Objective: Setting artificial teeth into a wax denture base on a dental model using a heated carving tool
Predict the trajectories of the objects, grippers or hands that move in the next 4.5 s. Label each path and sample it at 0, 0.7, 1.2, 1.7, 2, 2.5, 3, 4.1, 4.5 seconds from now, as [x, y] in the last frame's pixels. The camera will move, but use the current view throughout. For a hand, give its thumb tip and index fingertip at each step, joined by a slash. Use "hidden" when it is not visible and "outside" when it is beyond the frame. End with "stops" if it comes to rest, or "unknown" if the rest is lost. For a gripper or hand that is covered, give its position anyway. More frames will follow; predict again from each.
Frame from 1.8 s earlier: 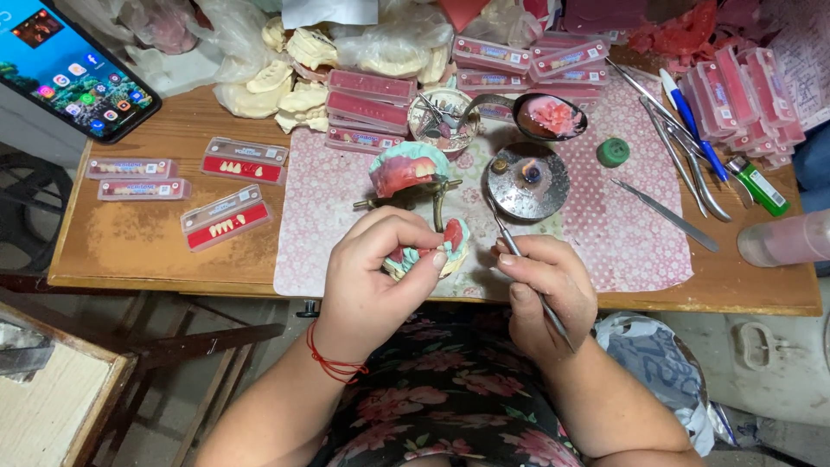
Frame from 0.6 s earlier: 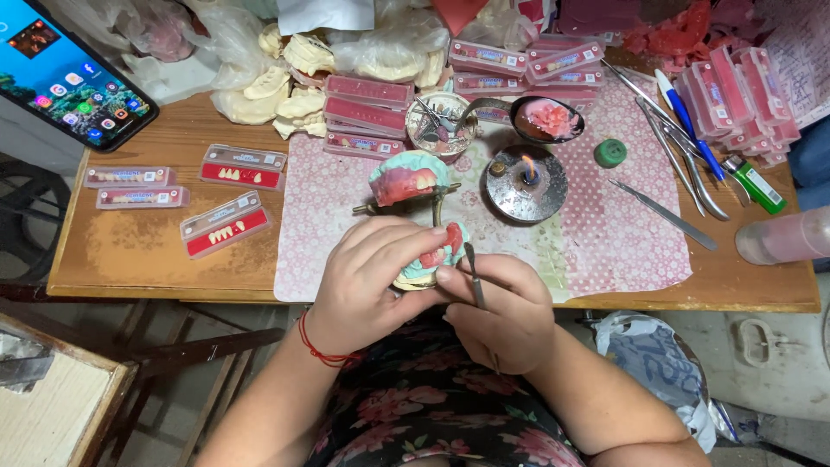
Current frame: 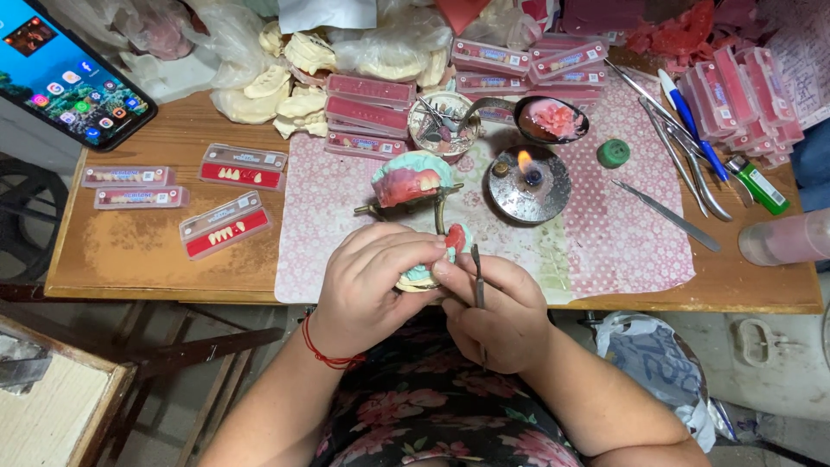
metal wax carving tool: [480, 305] [483, 306] [479, 308] [482, 305] [483, 305] [483, 304] [485, 304] [515, 254] [514, 255]
hinged dental model with wax dentures: [419, 221] [419, 220] [419, 219] [419, 219] [418, 218] [418, 219] [419, 219] [429, 235] [435, 246]
left hand: [450, 280]/[446, 247] [451, 280]/[447, 249] [449, 280]/[442, 244] [447, 275]/[445, 245] [448, 276]/[447, 246] [449, 274]/[447, 247] [448, 269]/[447, 246] [404, 203]/[421, 162] [416, 239]/[428, 196]
right hand: [446, 296]/[447, 311] [446, 288]/[460, 317] [449, 292]/[457, 322] [448, 291]/[455, 320] [452, 293]/[459, 320] [450, 296]/[462, 323] [450, 299]/[461, 322] [441, 295]/[497, 266] [439, 297]/[496, 271]

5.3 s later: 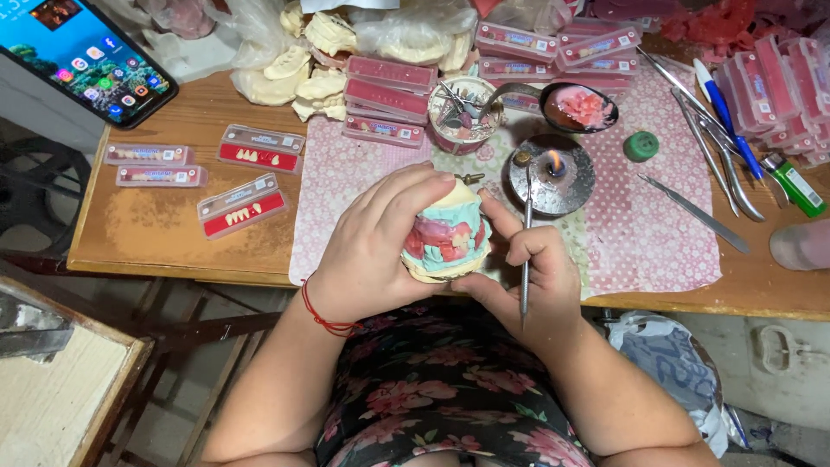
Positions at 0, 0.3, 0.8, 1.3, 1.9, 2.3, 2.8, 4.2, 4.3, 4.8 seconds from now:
metal wax carving tool: [527, 244] [526, 246] [559, 266] [553, 293] [556, 292] [562, 280] [559, 281] [567, 268] [580, 266] [528, 246]
left hand: [470, 277]/[447, 184] [467, 269]/[448, 186] [465, 284]/[446, 183] [455, 246]/[457, 183] [453, 240]/[456, 183] [453, 239]/[457, 185] [454, 240]/[457, 187] stops
right hand: [463, 283]/[516, 264] [463, 288]/[511, 255] [544, 271]/[540, 246] [529, 264]/[545, 274] [520, 260]/[542, 275] [512, 255]/[536, 264] [509, 257]/[530, 269] [510, 239]/[540, 262] [528, 242]/[553, 253] [463, 246]/[503, 246]

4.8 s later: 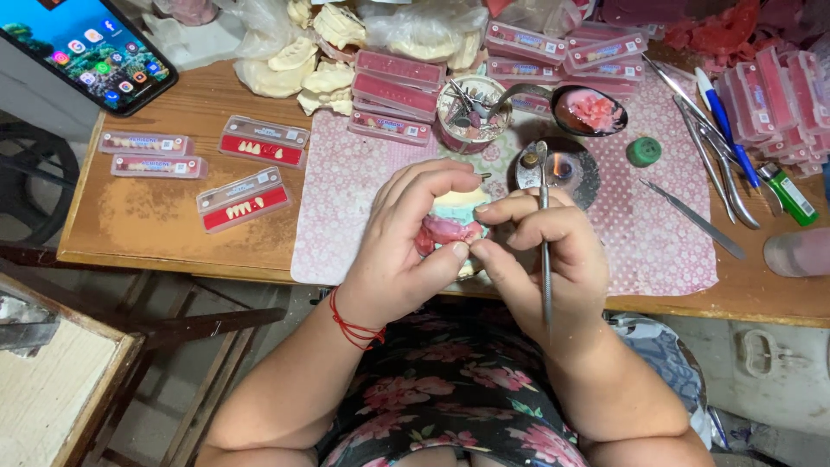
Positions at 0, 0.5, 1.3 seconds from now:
metal wax carving tool: [545, 246] [546, 237] [564, 248]
left hand: [465, 243]/[473, 185] [464, 247]/[472, 185] [442, 183]/[475, 157]
right hand: [478, 245]/[519, 245] [477, 236]/[523, 229] [501, 235]/[531, 255]

